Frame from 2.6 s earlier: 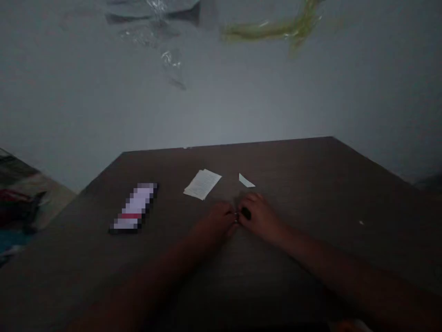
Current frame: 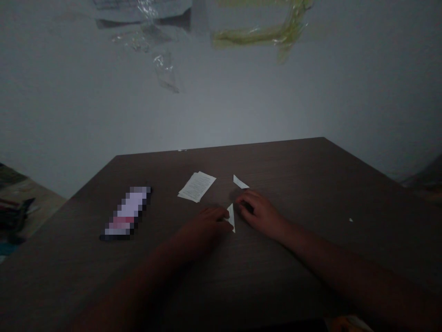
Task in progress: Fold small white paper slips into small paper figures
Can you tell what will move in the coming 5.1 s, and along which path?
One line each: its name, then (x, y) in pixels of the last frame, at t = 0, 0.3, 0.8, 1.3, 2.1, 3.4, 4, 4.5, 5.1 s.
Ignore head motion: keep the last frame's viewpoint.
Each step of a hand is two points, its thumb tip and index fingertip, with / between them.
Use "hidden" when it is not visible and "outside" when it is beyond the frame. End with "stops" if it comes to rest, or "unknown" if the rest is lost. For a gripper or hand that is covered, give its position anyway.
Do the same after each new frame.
left hand: (220, 232)/(232, 234) (225, 233)/(226, 236) (221, 222)/(229, 217) (225, 215)/(232, 207) (227, 218)/(228, 208) (225, 221)/(230, 208) (222, 221)/(231, 215) (218, 222)/(229, 222) (218, 223)/(230, 223)
right hand: (240, 207)/(233, 207) (238, 219)/(228, 214) (235, 218)/(232, 218) (228, 214)/(225, 209) (234, 210)/(231, 210) (235, 213)/(234, 214) (235, 214)/(233, 215) (238, 216)/(232, 220) (236, 229)/(232, 233)

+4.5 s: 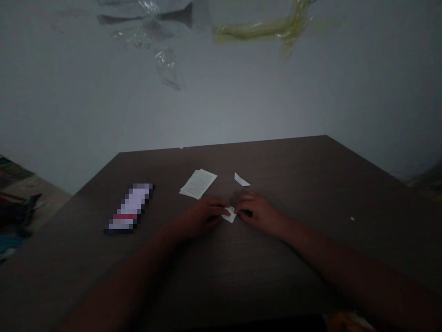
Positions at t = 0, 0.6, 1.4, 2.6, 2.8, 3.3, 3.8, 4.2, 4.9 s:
left hand: (219, 219)/(230, 219) (219, 220)/(231, 220) (218, 218)/(226, 220) (226, 223)/(223, 220) (224, 217)/(223, 216) (220, 212)/(223, 214) (227, 224)/(233, 223) (226, 219)/(232, 216) (230, 223)/(232, 216)
right hand: (239, 213)/(233, 217) (236, 226)/(233, 230) (236, 225)/(232, 226) (239, 226)/(233, 231) (238, 226)/(234, 231) (239, 225)/(234, 230) (238, 213)/(233, 214) (236, 223)/(229, 212) (237, 218)/(230, 212)

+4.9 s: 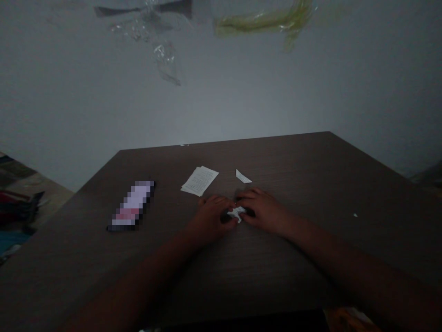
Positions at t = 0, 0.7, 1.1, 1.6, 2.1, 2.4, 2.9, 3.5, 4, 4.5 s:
left hand: (231, 219)/(233, 213) (226, 212)/(234, 211) (231, 223)/(232, 212) (230, 220)/(233, 212) (230, 220)/(234, 213) (224, 219)/(236, 216) stops
right hand: (239, 215)/(232, 209) (241, 213)/(231, 209) (239, 226)/(229, 208) (240, 217)/(232, 208) (240, 210)/(237, 212) (239, 215)/(235, 208) (238, 208)/(236, 210) (237, 217)/(236, 219) (237, 218)/(235, 218) (241, 224)/(239, 227)

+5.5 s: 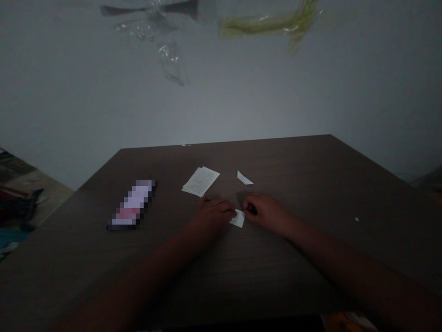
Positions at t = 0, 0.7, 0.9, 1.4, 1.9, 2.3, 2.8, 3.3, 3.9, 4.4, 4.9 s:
small folded white paper slip: (238, 219) (238, 220) (238, 221) (236, 217) (235, 210) (234, 205) (234, 203) (234, 203) (234, 206) (236, 209) (236, 208)
left hand: (225, 218)/(236, 218) (231, 222)/(238, 218) (232, 219)/(237, 220) (227, 218)/(230, 218) (227, 209)/(230, 213) (223, 206)/(225, 207) (223, 206)/(225, 207) (224, 206)/(223, 208) (226, 207)/(219, 210) (230, 211)/(224, 206) (232, 211)/(227, 205)
right hand: (247, 214)/(245, 213) (242, 226)/(236, 221) (240, 222)/(239, 224) (238, 218)/(239, 221) (238, 209)/(237, 213) (238, 205)/(238, 207) (238, 206)/(240, 206) (239, 203)/(241, 204) (237, 203)/(243, 207) stops

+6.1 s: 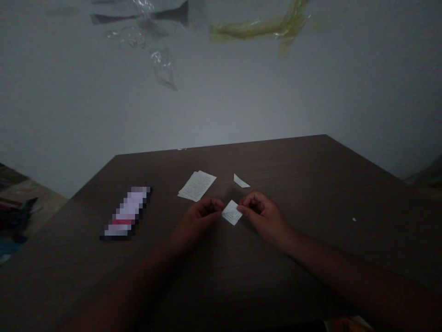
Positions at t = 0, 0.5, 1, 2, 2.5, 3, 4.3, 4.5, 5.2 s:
small folded white paper slip: (232, 212) (232, 220) (234, 227) (232, 226) (232, 227) (232, 227) (231, 221) (231, 222) (230, 224)
left hand: (226, 213)/(222, 211) (230, 217)/(226, 216) (225, 220)/(223, 224) (219, 224)/(219, 228) (222, 225)/(223, 230) (219, 225)/(229, 227) (222, 226)/(229, 227) stops
right hand: (234, 207)/(244, 208) (233, 215)/(240, 216) (233, 219)/(237, 218) (236, 223)/(231, 223) (236, 227)/(232, 221) (239, 218)/(231, 220) (240, 235)/(231, 238) (240, 240)/(231, 240) (239, 230)/(227, 230)

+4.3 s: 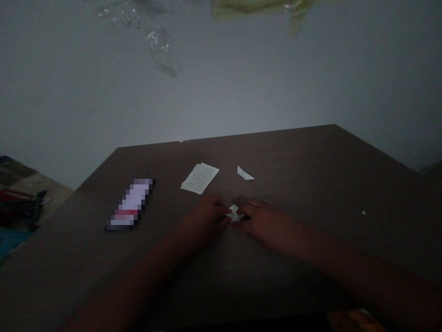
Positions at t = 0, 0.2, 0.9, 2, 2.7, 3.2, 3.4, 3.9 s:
small folded white paper slip: (234, 213) (234, 214) (233, 216) (238, 220) (241, 219) (240, 219) (241, 220) (238, 207)
left hand: (225, 218)/(232, 219) (226, 219)/(231, 219) (226, 220)/(232, 216) (231, 224)/(238, 215) (232, 222)/(237, 213) (233, 225)/(238, 214) (232, 223)/(237, 212) (225, 207)/(230, 208)
right hand: (243, 227)/(234, 229) (243, 232)/(233, 231) (242, 222)/(229, 222) (242, 214)/(242, 214) (242, 208)/(244, 208) (241, 211)/(240, 211) (240, 215)/(240, 213) (239, 207)/(243, 208)

